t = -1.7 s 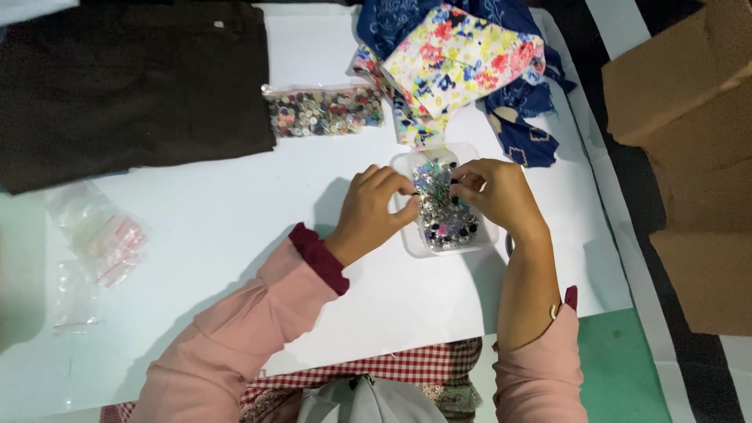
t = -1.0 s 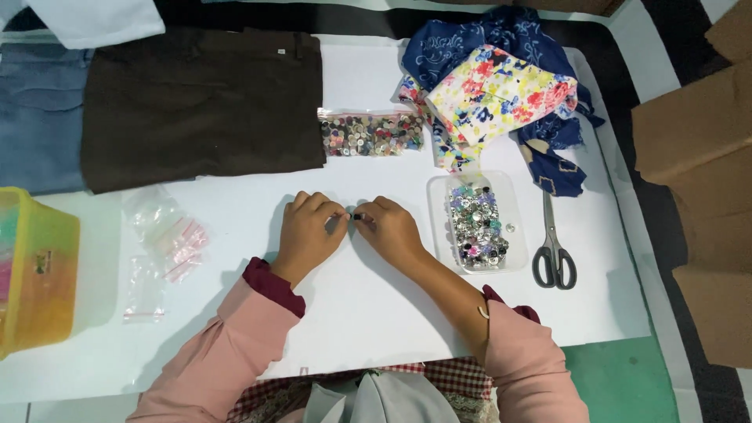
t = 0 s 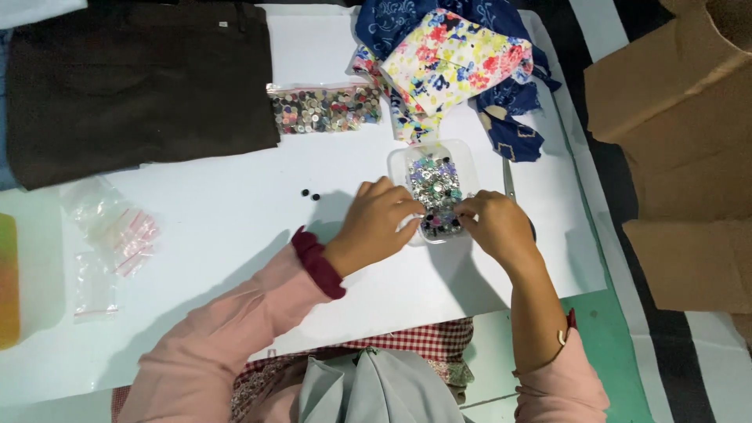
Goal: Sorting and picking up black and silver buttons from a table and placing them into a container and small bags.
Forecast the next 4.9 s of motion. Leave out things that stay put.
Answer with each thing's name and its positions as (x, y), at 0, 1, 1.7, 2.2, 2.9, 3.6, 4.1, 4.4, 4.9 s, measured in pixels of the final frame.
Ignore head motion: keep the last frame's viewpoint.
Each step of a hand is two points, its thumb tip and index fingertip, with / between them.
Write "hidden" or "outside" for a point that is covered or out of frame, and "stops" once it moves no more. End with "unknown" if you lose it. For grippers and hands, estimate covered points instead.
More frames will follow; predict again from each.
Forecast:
black round button: hidden hidden (335, 203) (300, 203) stops
black round button: hidden hidden (377, 196) (309, 201) (314, 201) stops
black round button: hidden hidden hidden hidden hidden hidden hidden (409, 192) (307, 212)
black round button: hidden hidden hidden hidden hidden hidden hidden (461, 197) (349, 205)
left hand: (416, 222)/(421, 213) (435, 212)/(428, 219) (333, 207)/(336, 199) (295, 206)/(298, 199) (349, 222)/(356, 214) (435, 221)/(437, 226) (444, 222)/(445, 220) (405, 198)/(407, 190) (301, 216)/(301, 211)
right hand: (464, 219)/(456, 212) (458, 221)/(453, 215) (382, 200)/(375, 191) (317, 203)/(313, 198) (422, 192)/(414, 181) (474, 221)/(472, 215) (472, 218)/(470, 212) (467, 203)/(468, 196) (356, 209)/(354, 201)

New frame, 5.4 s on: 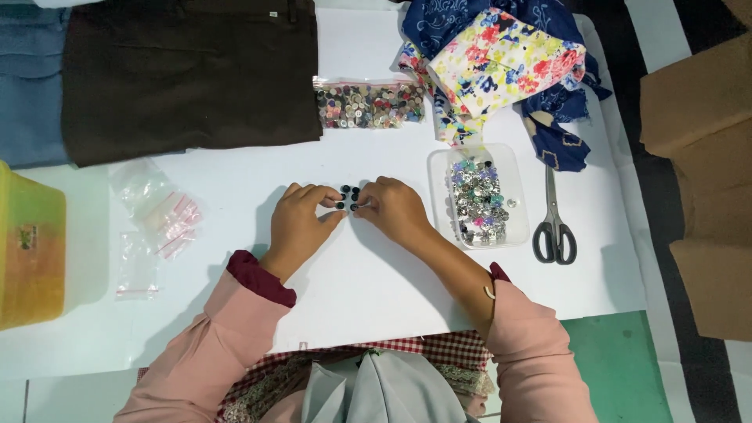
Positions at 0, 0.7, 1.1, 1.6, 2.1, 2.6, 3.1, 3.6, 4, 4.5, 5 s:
black round button: hidden hidden hidden hidden hidden hidden hidden hidden hidden (430, 202) (339, 220)
black round button: hidden hidden hidden hidden (493, 195) (498, 196) (497, 197) (498, 197) (498, 194) (503, 185) (372, 219)
left hand: (338, 212)/(336, 201) (453, 227)/(460, 222) (462, 223)/(463, 231) (464, 216)/(465, 223) (475, 210)/(484, 202) (474, 203)/(492, 192) (469, 218)/(476, 218) (464, 212)/(463, 222) (471, 211)/(472, 216) (432, 207)/(435, 202) (339, 224)/(340, 215)
right hand: (361, 211)/(363, 203) (503, 202)/(500, 199) (496, 204)/(493, 197) (495, 205)/(492, 198) (495, 203)/(496, 193) (499, 204)/(500, 194) (497, 203)/(499, 193) (498, 203)/(501, 194) (499, 201)/(500, 191) (502, 193)/(508, 184) (375, 223)/(376, 216)

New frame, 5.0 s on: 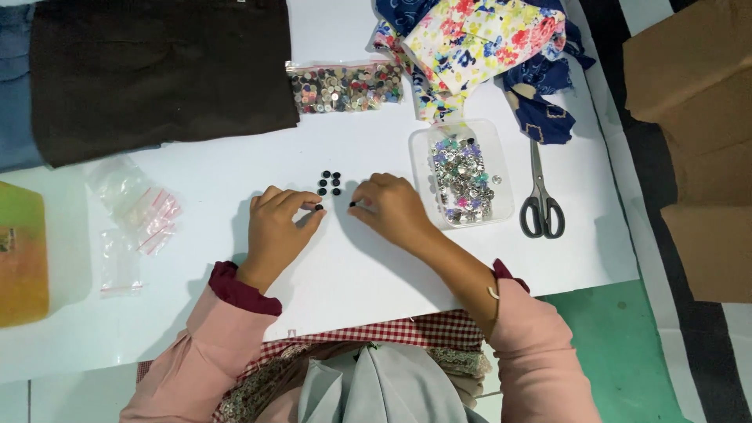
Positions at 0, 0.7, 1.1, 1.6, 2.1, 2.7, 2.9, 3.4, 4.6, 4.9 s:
left hand: (318, 211)/(318, 201) (353, 201)/(355, 190) (431, 185)/(435, 176) (450, 201)/(454, 192) (450, 167)/(455, 163) (445, 167)/(455, 157) (448, 170)/(457, 158) (459, 205)/(459, 205) (308, 214)/(310, 208) (307, 219)/(311, 210)
right hand: (355, 208)/(355, 200) (433, 158)/(429, 149) (456, 191)/(449, 172) (484, 201)/(474, 181) (477, 175)/(472, 164) (482, 138)/(483, 137) (478, 141)/(481, 139) (476, 143)/(479, 141) (337, 202)/(331, 196) (324, 209)/(319, 209)

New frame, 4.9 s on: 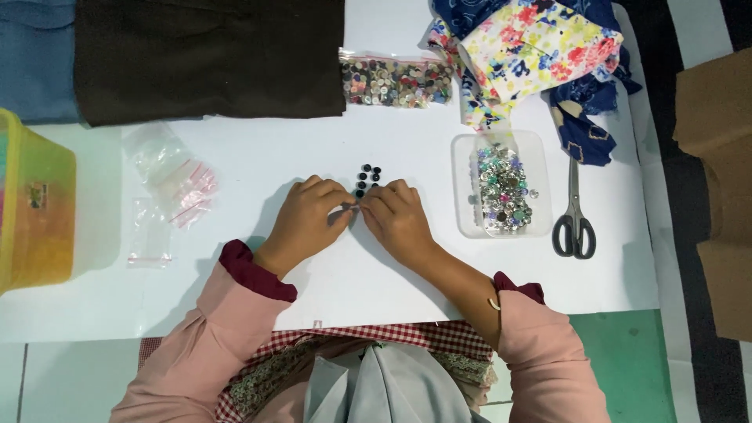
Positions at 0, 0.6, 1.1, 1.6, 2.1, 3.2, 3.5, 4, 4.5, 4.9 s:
small clear zip bag: (150, 233) (150, 233) (157, 245) (181, 253) (297, 172) (340, 160) (338, 159) stops
black round button: (367, 168) (367, 168) (367, 168) (367, 168) (367, 168) (367, 168) (367, 168) (368, 166) (367, 141) (336, 139)
black round button: (376, 170) (376, 170) (376, 170) (376, 170) (376, 170) (376, 170) (376, 170) (374, 157) (371, 141) (339, 140)
left hand: (348, 212)/(352, 203) (271, 207)/(271, 198) (144, 273)/(131, 233) (163, 254)/(158, 252) (284, 173)/(287, 173) (362, 167)/(343, 133) (348, 160)/(338, 133) (348, 156)/(332, 128) (351, 157)/(333, 127) (353, 160)/(333, 134)
right hand: (366, 204)/(362, 204) (344, 201)/(337, 201) (180, 261)/(170, 244) (183, 247)/(182, 244) (305, 176)/(293, 157) (353, 154)/(347, 146) (351, 138)/(349, 133) (376, 165)/(368, 159) (369, 151)/(368, 135) (339, 142)/(335, 131)

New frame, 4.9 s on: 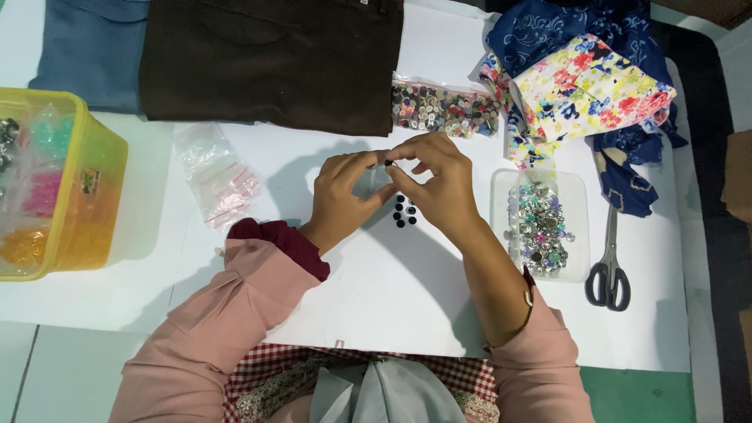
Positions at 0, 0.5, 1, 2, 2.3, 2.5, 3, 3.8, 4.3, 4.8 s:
black round button: (398, 207) (398, 207) (398, 207) (398, 207) (398, 207) (400, 209) (403, 156) hidden hidden hidden
black round button: (411, 210) (411, 210) (411, 210) (411, 210) (410, 198) (409, 188) (407, 158) hidden hidden hidden
black round button: (411, 220) (411, 220) (411, 220) (411, 220) (411, 220) (411, 220) (411, 220) (412, 220) (412, 211) (401, 169)
black round button: (401, 223) (401, 223) (401, 223) (401, 223) (401, 223) (401, 223) (401, 223) (401, 223) (399, 200) (397, 169)
right hand: (391, 166)/(389, 155) (421, 197)/(411, 189) (408, 197)/(400, 186) (419, 182)/(413, 172) (409, 213)/(402, 197) (409, 211)/(403, 201) (399, 163)/(405, 150) (407, 230)/(402, 209) (416, 214)/(409, 209) (397, 177)/(397, 162)

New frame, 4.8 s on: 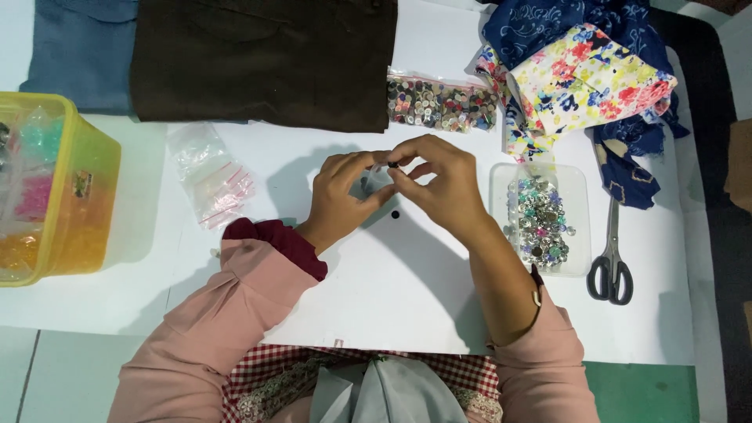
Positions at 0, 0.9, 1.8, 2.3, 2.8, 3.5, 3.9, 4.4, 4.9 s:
small clear zip bag: (374, 179) (371, 173) (370, 173) (370, 170) (309, 201) outside outside hidden hidden
left hand: (396, 185)/(387, 158) (392, 179)/(382, 145) (388, 181)/(381, 145) (391, 189)/(382, 156) (313, 222)/(312, 209) outside outside (8, 201)/(14, 200) (425, 219)/(430, 210)
right hand: (391, 172)/(390, 157) (399, 219)/(393, 210) (375, 177)/(384, 166) (391, 162)/(385, 143) (323, 187)/(320, 161) outside (30, 192)/(4, 203) (132, 191)/(103, 198) (458, 214)/(450, 201)

